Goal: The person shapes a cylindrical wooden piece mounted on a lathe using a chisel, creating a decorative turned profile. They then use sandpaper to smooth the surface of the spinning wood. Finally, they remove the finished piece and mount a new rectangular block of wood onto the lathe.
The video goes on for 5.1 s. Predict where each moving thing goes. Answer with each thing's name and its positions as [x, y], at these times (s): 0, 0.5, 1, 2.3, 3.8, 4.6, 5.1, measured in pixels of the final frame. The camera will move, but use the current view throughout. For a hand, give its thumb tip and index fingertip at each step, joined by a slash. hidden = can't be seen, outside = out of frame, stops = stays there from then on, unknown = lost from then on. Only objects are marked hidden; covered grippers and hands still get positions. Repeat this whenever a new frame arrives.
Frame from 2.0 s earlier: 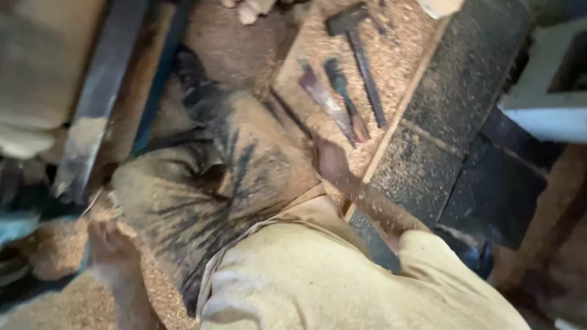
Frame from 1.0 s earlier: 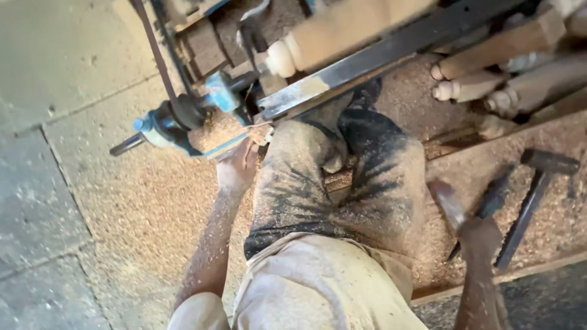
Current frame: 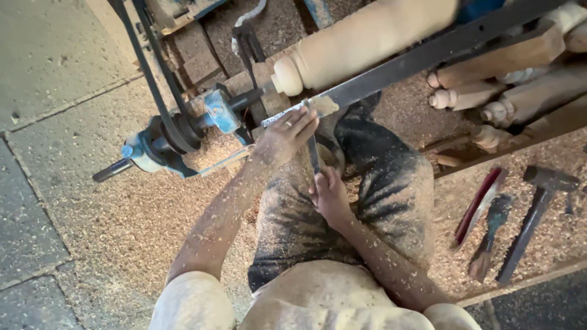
narrow dark metal chisel: [315, 158] [311, 146] [314, 147] [322, 142] [305, 148] [330, 136] [333, 134]
left hand: [300, 141]/[313, 119] [302, 126]/[314, 108] [308, 127]/[319, 108] [313, 121]/[319, 106] [307, 116]/[313, 104] [310, 124]/[316, 106] [300, 137]/[313, 108]
right hand: [318, 176]/[315, 170] [313, 172]/[318, 149] [315, 173]/[321, 150] [321, 160]/[317, 150] [294, 168]/[310, 142] [336, 159]/[334, 138] [342, 158]/[341, 137]

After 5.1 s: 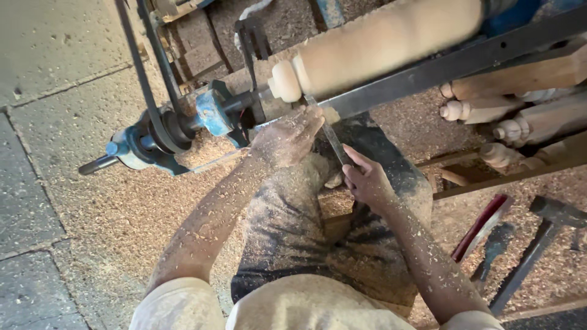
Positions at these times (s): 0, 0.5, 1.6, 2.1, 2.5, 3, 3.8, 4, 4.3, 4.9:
narrow dark metal chisel: [335, 144] [328, 145] [301, 158] [311, 167] [313, 164] [314, 168] [346, 145] [338, 153] [326, 160] [321, 158]
left hand: [300, 147]/[315, 118] [308, 135]/[314, 119] [307, 119]/[310, 110] [317, 130]/[319, 116] [319, 132]/[321, 115] [319, 148]/[323, 134] [316, 152]/[330, 126] [317, 151]/[324, 126] [315, 148]/[319, 129] [313, 137]/[315, 120]
right hand: [344, 170]/[344, 147] [334, 171]/[336, 147] [289, 173]/[306, 146] [312, 169]/[301, 164] [309, 172]/[316, 153] [313, 184]/[317, 167] [366, 164]/[362, 144] [352, 173]/[350, 153] [332, 182]/[336, 160] [328, 173]/[334, 152]

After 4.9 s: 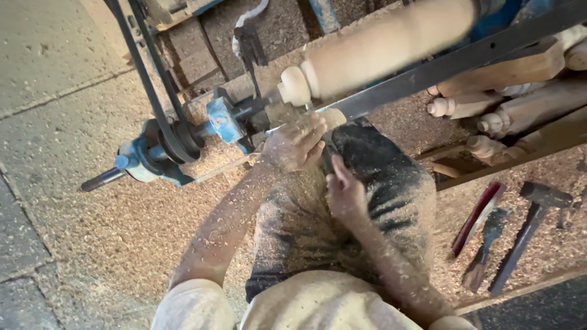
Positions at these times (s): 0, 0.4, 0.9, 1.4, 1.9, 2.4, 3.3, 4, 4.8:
narrow dark metal chisel: [327, 159] [343, 140] [344, 132] [337, 141] [328, 149] [313, 159] [329, 141] [337, 130] [318, 151]
left hand: [320, 139]/[323, 122] [311, 148]/[325, 118] [304, 144]/[323, 122] [308, 147]/[320, 129] [314, 142]/[318, 116] [312, 134]/[309, 119] [302, 148]/[312, 118] [298, 141]/[312, 118] [309, 136]/[308, 114]
right hand: [333, 173]/[340, 153] [358, 157]/[356, 136] [363, 150]/[357, 129] [349, 159]/[348, 136] [333, 171]/[337, 147] [310, 176]/[321, 152] [342, 161]/[342, 138] [354, 154]/[350, 129] [316, 172]/[326, 146]

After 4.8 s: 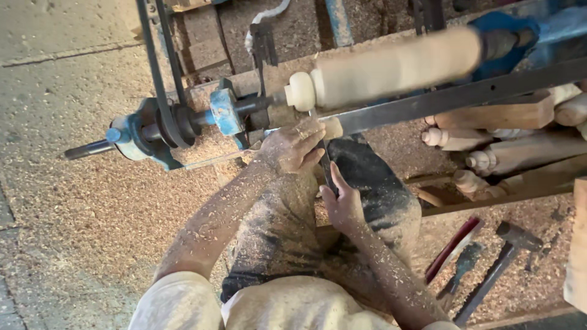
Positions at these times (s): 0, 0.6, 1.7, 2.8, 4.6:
narrow dark metal chisel: [327, 165] [311, 176] [377, 189] [324, 182] [408, 261]
wide flat chisel with wooden handle: [459, 275] [459, 275] [459, 275] [459, 275] [521, 269]
left hand: [321, 150]/[321, 128] [318, 142]/[316, 134] [335, 143]/[338, 132] [331, 149]/[335, 137] [303, 166]/[302, 154]
right hand: [324, 186]/[335, 161] [302, 190]/[319, 167] [380, 224]/[368, 218] [317, 190]/[311, 198] [473, 275]/[483, 268]

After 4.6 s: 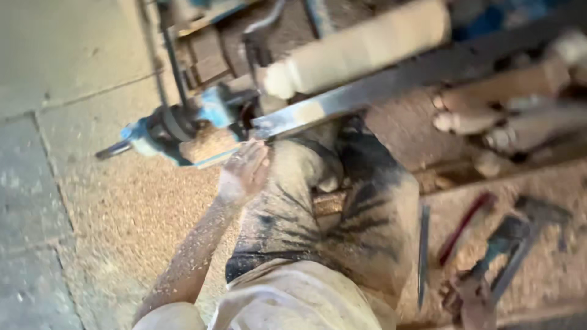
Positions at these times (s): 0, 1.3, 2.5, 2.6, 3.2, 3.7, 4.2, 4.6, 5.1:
wide flat chisel with wooden handle: [491, 255] [257, 158] [250, 159] [249, 162] [259, 161] [253, 159] [258, 156] [268, 136] [263, 143]
left hand: [265, 161]/[263, 150] [252, 160]/[253, 147] [254, 144]/[253, 134] [255, 144]/[254, 133] [255, 149]/[256, 134] [258, 149]/[258, 137] [267, 156]/[266, 134] [274, 155]/[274, 131] [265, 132]/[268, 123]
right hand: [453, 267]/[464, 260] [296, 204]/[299, 165] [270, 207]/[287, 171] [264, 206]/[284, 171] [276, 201]/[294, 170] [269, 205]/[286, 171] [298, 174]/[287, 170] [315, 159]/[311, 146] [298, 172]/[301, 156]

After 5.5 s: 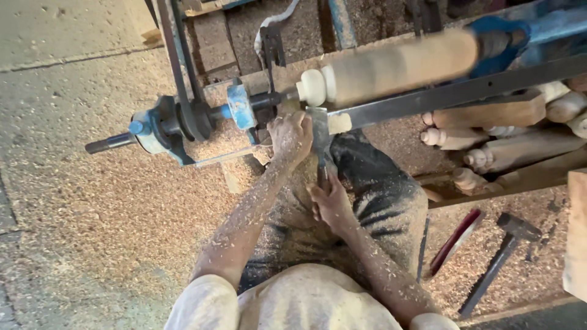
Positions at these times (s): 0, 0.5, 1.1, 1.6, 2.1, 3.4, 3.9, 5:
wide flat chisel with wooden handle: [322, 154] [307, 148] [303, 132] [303, 119] [297, 115] [302, 154] [317, 151] [355, 169]
left hand: [306, 119]/[304, 120] [306, 113]/[304, 111] [304, 126]/[300, 119] [303, 107]/[300, 104] [296, 108]/[295, 105] [288, 118]/[287, 116] [293, 120]/[284, 119] [289, 138]/[278, 119]
right hand: [310, 188]/[317, 173] [279, 187]/[291, 172] [262, 177]/[266, 169] [269, 165]/[248, 175] [244, 169]/[243, 169] [292, 195]/[296, 185] [321, 193]/[321, 181] [353, 201]/[359, 195]

